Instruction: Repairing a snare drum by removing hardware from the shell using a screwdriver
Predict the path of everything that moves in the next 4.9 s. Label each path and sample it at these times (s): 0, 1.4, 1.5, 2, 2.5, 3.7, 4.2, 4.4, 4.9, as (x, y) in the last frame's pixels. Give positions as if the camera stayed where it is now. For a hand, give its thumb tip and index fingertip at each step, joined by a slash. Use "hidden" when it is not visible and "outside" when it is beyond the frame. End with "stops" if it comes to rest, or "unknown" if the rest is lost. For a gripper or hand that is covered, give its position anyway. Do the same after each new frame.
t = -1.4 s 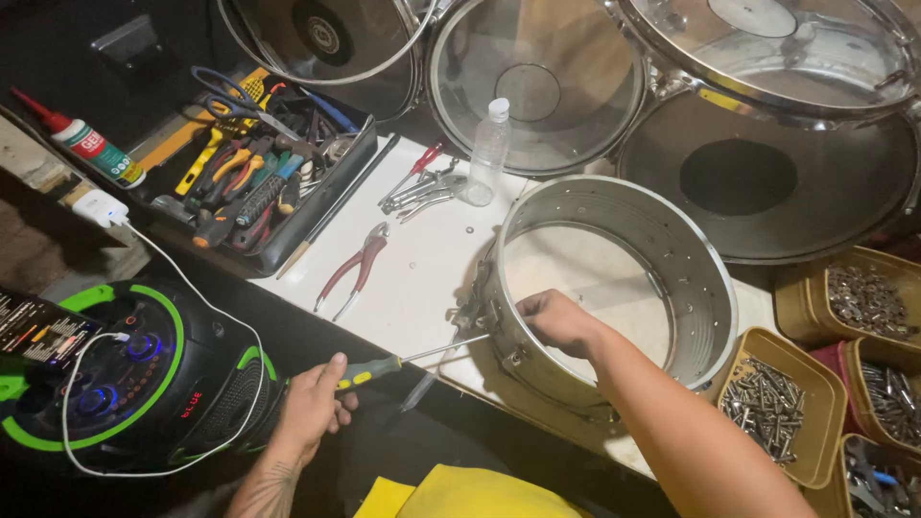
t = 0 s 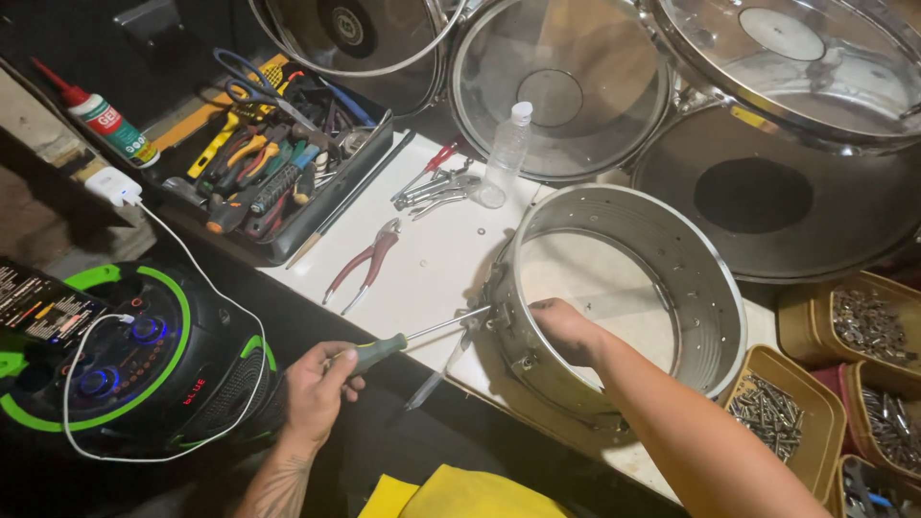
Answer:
green and yellow screwdriver: (403, 341) (405, 345) (401, 340) (400, 324) stops
left hand: (352, 353)/(356, 353) (362, 374)/(359, 349) (358, 367)/(356, 343) (353, 335)/(355, 319) (348, 316)/(354, 318) (337, 315)/(354, 330) stops
right hand: (516, 320)/(515, 336) (511, 294)/(522, 315) (512, 306)/(510, 323) (509, 298)/(503, 310) (500, 299)/(497, 308) (507, 300)/(505, 318) (514, 302)/(510, 314) (540, 328)/(557, 324) (576, 285)/(573, 280)

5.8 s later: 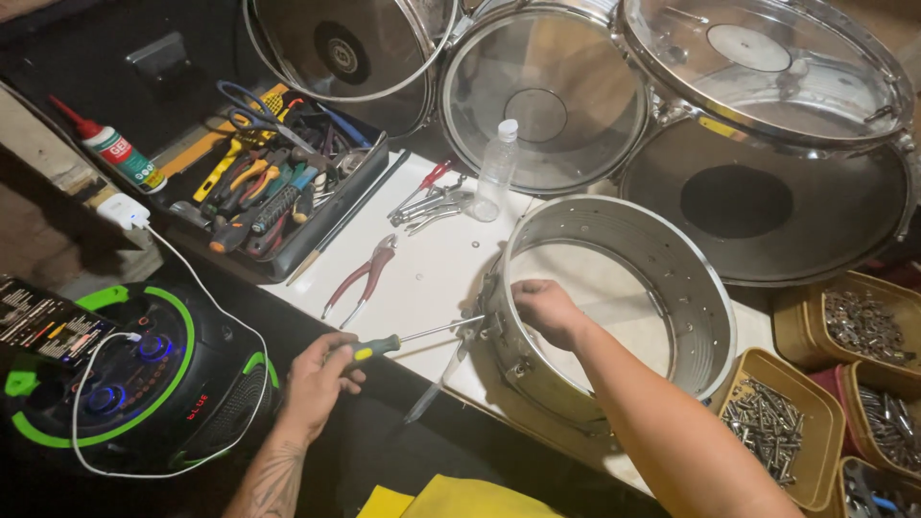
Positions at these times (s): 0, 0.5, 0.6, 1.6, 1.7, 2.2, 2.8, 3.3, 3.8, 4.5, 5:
green and yellow screwdriver: (399, 341) (399, 314) (417, 313) (430, 300) stops
left hand: (350, 351)/(356, 341) (385, 350)/(373, 329) (409, 355)/(398, 333) (484, 317)/(483, 310) stops
right hand: (507, 306)/(504, 305) (496, 310)/(497, 323) (499, 311)/(503, 322) (496, 314)/(498, 317) (500, 300)/(500, 310) (511, 318)/(508, 319) (500, 307)/(501, 324) (503, 308)/(503, 322) (504, 305)/(503, 308) (504, 308)/(505, 320) (502, 297)/(500, 299)

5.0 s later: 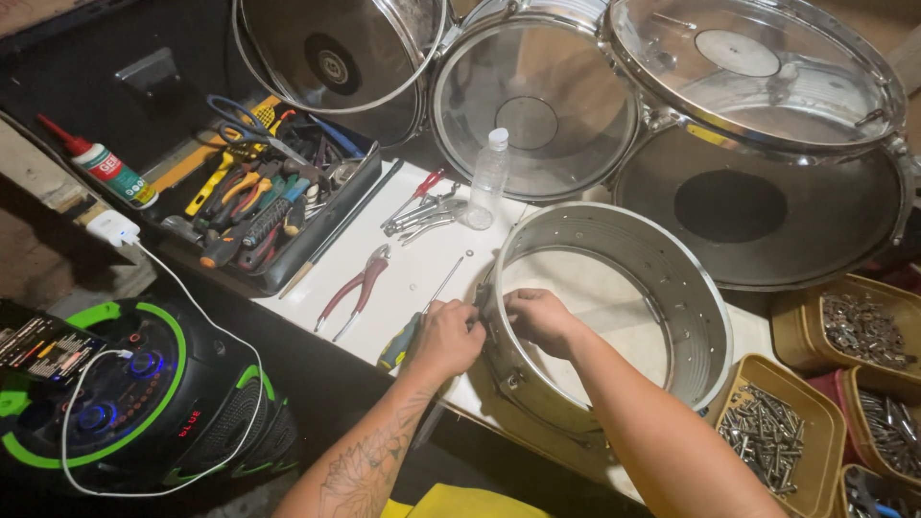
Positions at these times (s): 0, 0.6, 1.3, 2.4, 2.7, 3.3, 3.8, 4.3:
right hand: (495, 306)/(493, 308) (497, 321)/(496, 314) (481, 320)/(487, 326) (481, 313)/(489, 322) (485, 313)/(491, 321) (481, 312)/(487, 322) (482, 313)/(487, 322) (520, 308)/(514, 306)

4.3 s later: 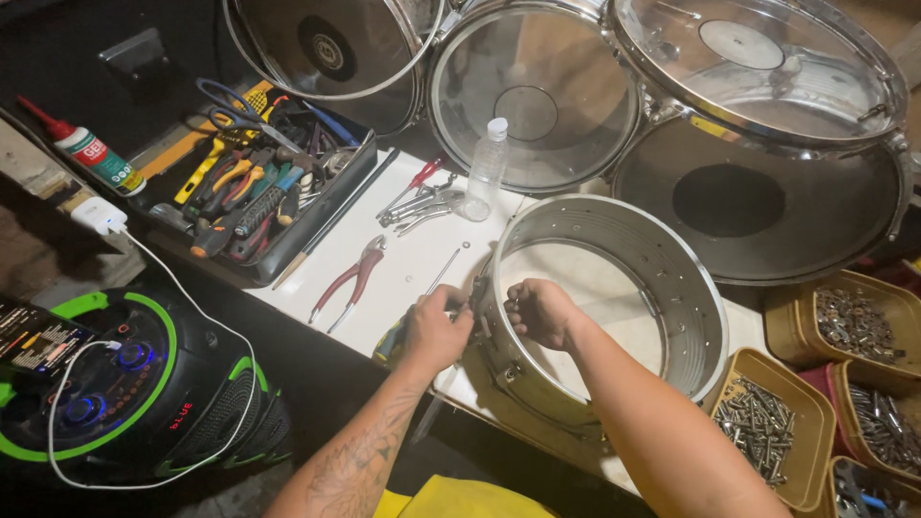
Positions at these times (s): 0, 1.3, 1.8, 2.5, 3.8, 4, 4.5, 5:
left hand: (471, 314)/(464, 306) (487, 350)/(481, 347) (482, 350)/(481, 363) (479, 347)/(477, 341) (483, 332)/(478, 345) (478, 325)/(477, 340) (476, 330)/(477, 335) (466, 311)/(463, 315)
right hand: (517, 299)/(511, 297) (497, 343)/(502, 349) (504, 339)/(510, 346) (501, 341)/(508, 345) (500, 340)/(507, 347) (501, 336)/(507, 344) (493, 311)/(491, 319) (494, 307)/(492, 317)

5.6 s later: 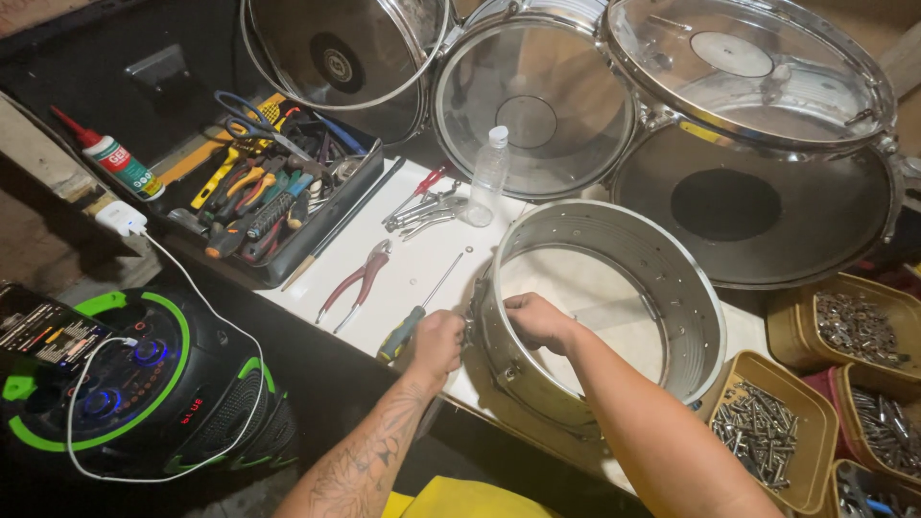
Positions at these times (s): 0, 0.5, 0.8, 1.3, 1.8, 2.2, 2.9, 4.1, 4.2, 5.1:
left hand: (461, 323)/(462, 326) (486, 354)/(484, 351) (488, 357)/(483, 352) (487, 355)/(482, 347) (481, 362)/(469, 331) (488, 354)/(472, 334) (481, 351)/(480, 345) (484, 355)/(484, 350) (484, 355)/(484, 350) (489, 346)/(486, 336)
right hand: (494, 309)/(494, 323) (495, 316)/(494, 321) (498, 320)/(496, 325) (498, 322)/(497, 329) (495, 324)/(498, 333) (498, 326)/(500, 337) (512, 318)/(513, 328) (504, 341)/(507, 348) (506, 341)/(508, 346) (494, 332)/(497, 354)

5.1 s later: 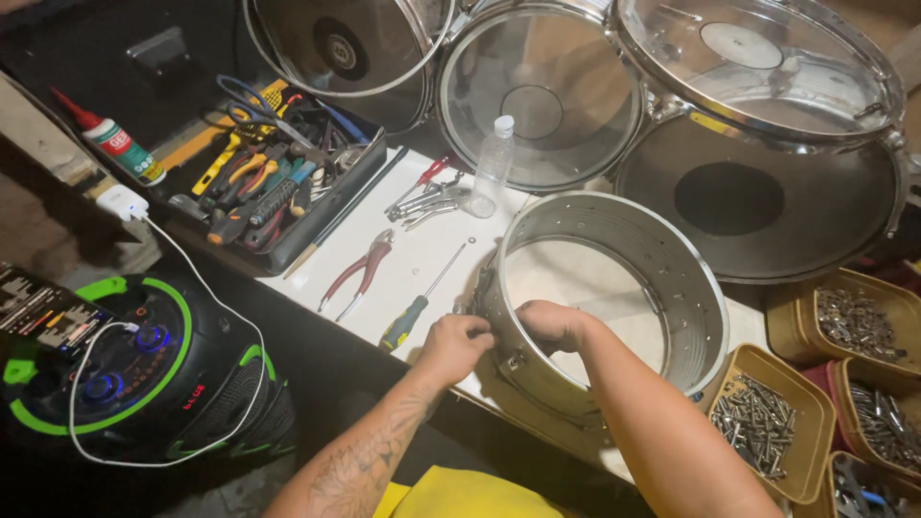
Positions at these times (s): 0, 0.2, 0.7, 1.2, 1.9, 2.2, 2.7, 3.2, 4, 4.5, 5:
left hand: (492, 337)/(488, 327) (481, 330)/(476, 313) (478, 329)/(478, 322) (479, 319)/(477, 322) (468, 328)/(478, 322) (466, 339)/(474, 329) (482, 321)/(480, 325) (481, 329)/(479, 325) stops

